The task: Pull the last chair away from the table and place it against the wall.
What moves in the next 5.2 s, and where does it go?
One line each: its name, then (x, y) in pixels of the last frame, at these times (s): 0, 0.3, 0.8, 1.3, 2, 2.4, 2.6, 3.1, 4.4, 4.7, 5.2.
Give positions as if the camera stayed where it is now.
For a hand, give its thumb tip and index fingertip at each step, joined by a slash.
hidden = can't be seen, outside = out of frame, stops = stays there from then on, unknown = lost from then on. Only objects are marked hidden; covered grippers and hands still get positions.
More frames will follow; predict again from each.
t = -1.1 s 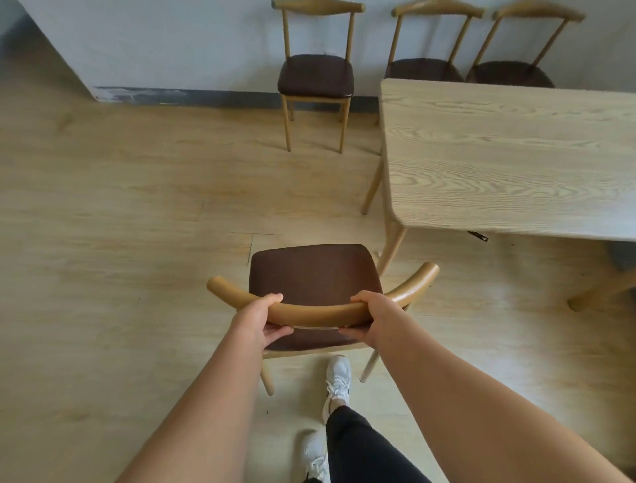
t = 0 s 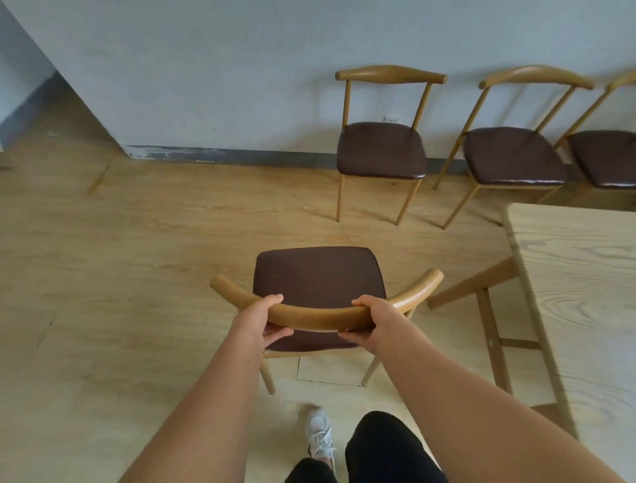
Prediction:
wooden chair with brown seat: (319, 291) (298, 226) (274, 144) (258, 99) (269, 84) (264, 96) (264, 101) (265, 104) (242, 108) (238, 110) (234, 103)
left hand: (285, 296)/(272, 309) (270, 230)/(259, 245) (251, 148)/(242, 165) (238, 102)/(233, 113) (249, 92)/(245, 100) (243, 108)/(241, 117) (241, 115)/(239, 122) (234, 116)/(231, 121) (212, 113)/(211, 121) (206, 106)/(206, 109) (210, 92)/(225, 89)
right hand: (345, 307)/(363, 309) (319, 234)/(335, 241) (290, 149)/(303, 158) (269, 103)/(282, 115) (273, 94)/(279, 104) (273, 114)/(276, 122) (278, 120)/(280, 130) (278, 125)/(281, 132) (221, 138)/(217, 136) (204, 133)/(202, 141) (193, 109)/(192, 112)

